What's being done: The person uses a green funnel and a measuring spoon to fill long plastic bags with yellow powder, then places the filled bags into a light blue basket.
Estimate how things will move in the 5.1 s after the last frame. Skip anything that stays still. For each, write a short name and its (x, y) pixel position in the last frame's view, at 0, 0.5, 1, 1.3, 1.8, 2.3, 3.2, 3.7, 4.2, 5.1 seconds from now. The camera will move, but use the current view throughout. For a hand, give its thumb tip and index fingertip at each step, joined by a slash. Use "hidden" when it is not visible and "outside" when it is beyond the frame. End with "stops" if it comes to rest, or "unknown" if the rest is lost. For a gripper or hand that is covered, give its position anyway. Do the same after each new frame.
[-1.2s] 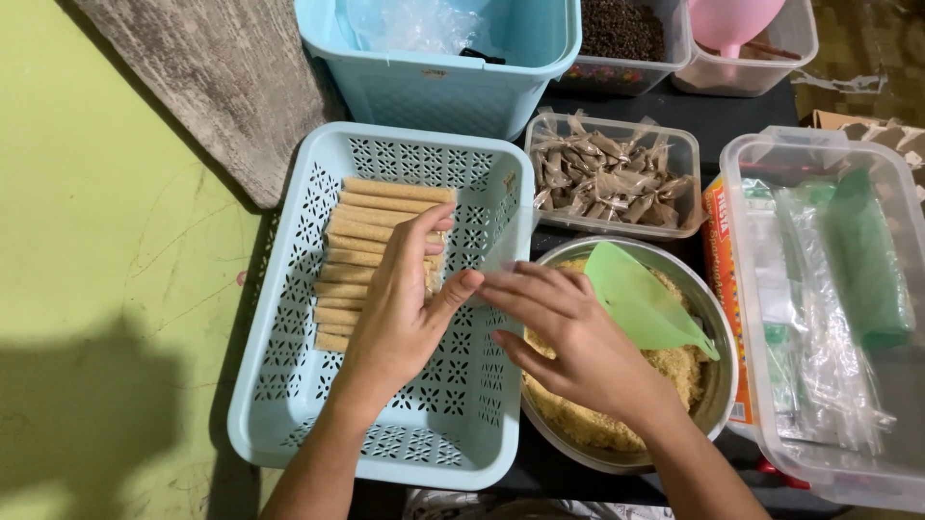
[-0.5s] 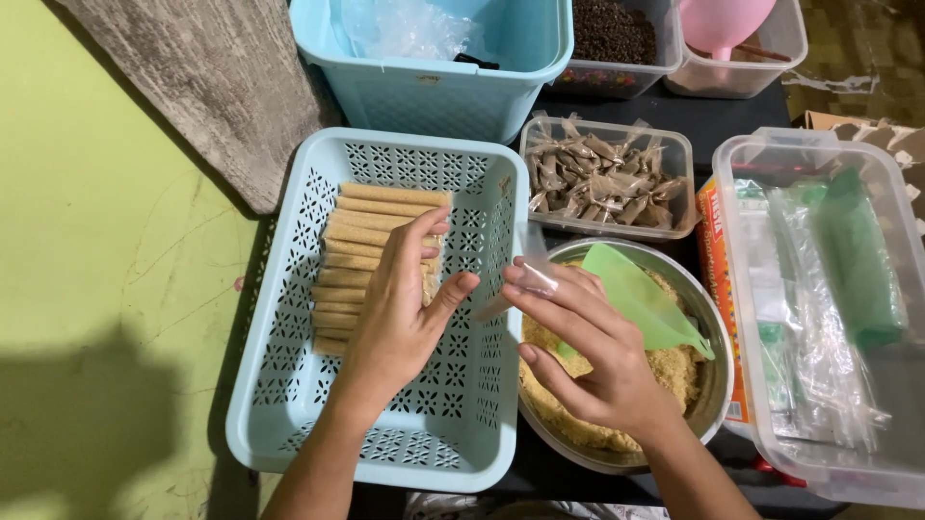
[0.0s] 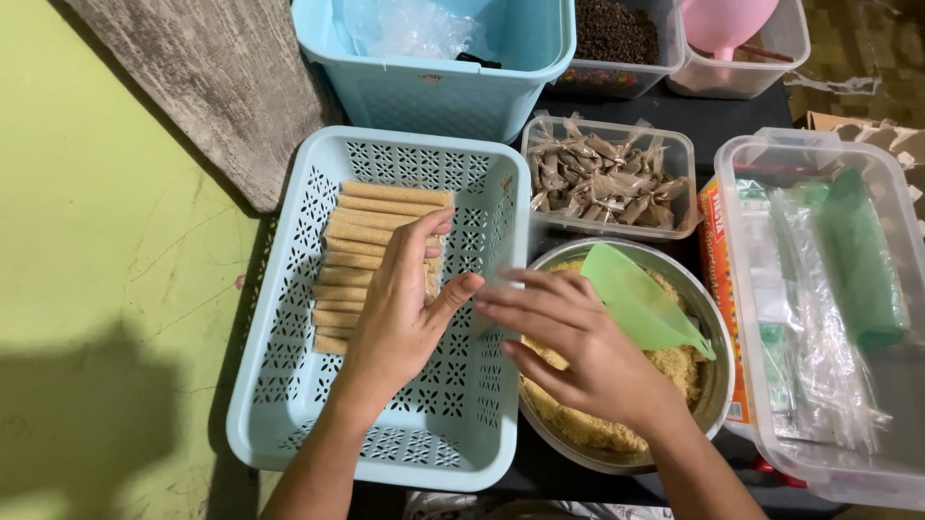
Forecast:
long plastic bag of yellow powder: (490, 306) (487, 294) (481, 297) (492, 295) (507, 286) (535, 289) (492, 276) (486, 275) (480, 269) (484, 255)
left hand: (472, 282)/(448, 209) (473, 271)/(465, 235) (465, 266)/(460, 229) (455, 258)/(460, 230) (516, 327)/(514, 260) (524, 325)/(523, 287) (495, 298)/(468, 238) (493, 283)/(484, 248) (481, 271)/(467, 239) (488, 280)/(465, 227)
right hand: (501, 348)/(476, 310) (501, 350)/(477, 315) (498, 343)/(474, 300) (512, 337)/(478, 300) (550, 315)/(526, 269) (581, 295)/(563, 246) (525, 305)/(505, 273) (535, 304)/(511, 296) (502, 332)/(497, 286) (504, 330)/(508, 263)

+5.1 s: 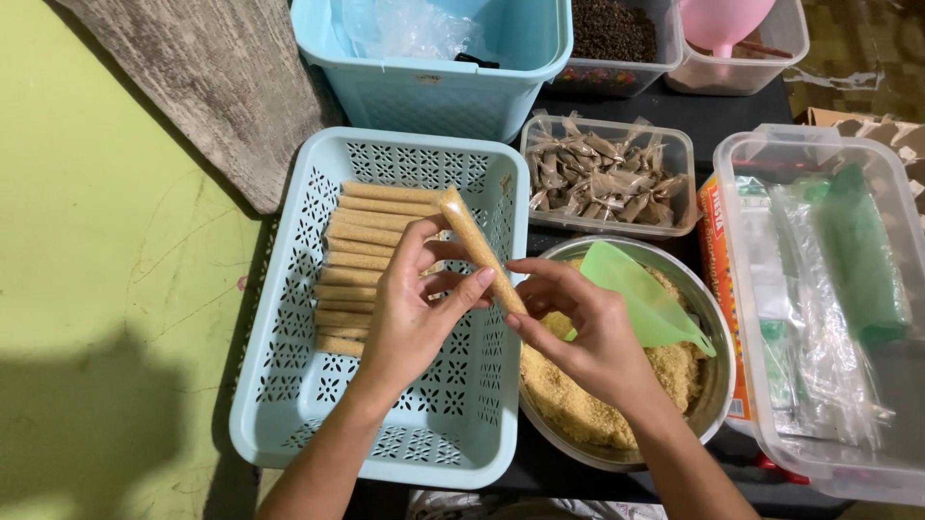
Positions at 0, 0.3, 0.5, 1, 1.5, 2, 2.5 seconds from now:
long plastic bag of yellow powder: (483, 253) (483, 251) (482, 249) (478, 250) (498, 228) (466, 227) (416, 206)
left hand: (487, 277)/(464, 225) (486, 277)/(462, 227) (485, 276)/(463, 225) (490, 278)/(461, 224) (528, 331)/(504, 275) (494, 326)/(487, 341) (494, 334)/(483, 320)
right hand: (504, 327)/(507, 261) (509, 317)/(514, 259) (512, 318)/(511, 271) (509, 316)/(508, 277) (539, 293)/(536, 261) (513, 278)/(512, 248) (449, 231)/(451, 213)

